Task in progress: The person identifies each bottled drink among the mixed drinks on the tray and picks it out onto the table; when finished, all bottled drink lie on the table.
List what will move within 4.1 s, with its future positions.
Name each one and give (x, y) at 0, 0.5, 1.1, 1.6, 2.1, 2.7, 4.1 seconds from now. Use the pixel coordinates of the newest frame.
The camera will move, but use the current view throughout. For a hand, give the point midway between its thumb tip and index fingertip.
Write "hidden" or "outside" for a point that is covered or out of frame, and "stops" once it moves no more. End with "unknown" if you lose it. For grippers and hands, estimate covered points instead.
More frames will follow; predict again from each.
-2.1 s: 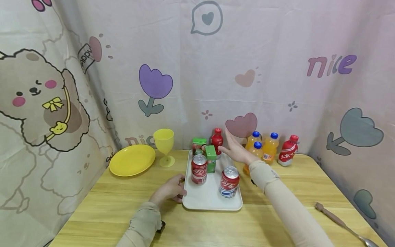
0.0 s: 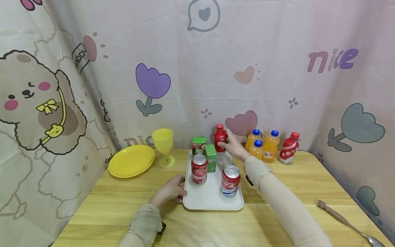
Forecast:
red drink bottle with red cap: (220, 139) (223, 136) (229, 134) (236, 142) (255, 145) (279, 146) hidden
right hand: (215, 137) (219, 132) (227, 127) (238, 134) (256, 136) (279, 140) unknown

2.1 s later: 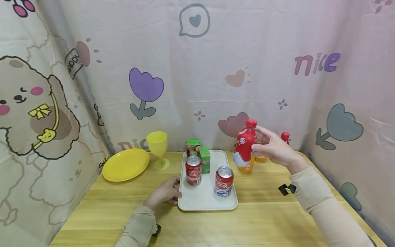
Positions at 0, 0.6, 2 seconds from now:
red drink bottle with red cap: (246, 144) (268, 145) hidden
right hand: (247, 137) (269, 140) unknown

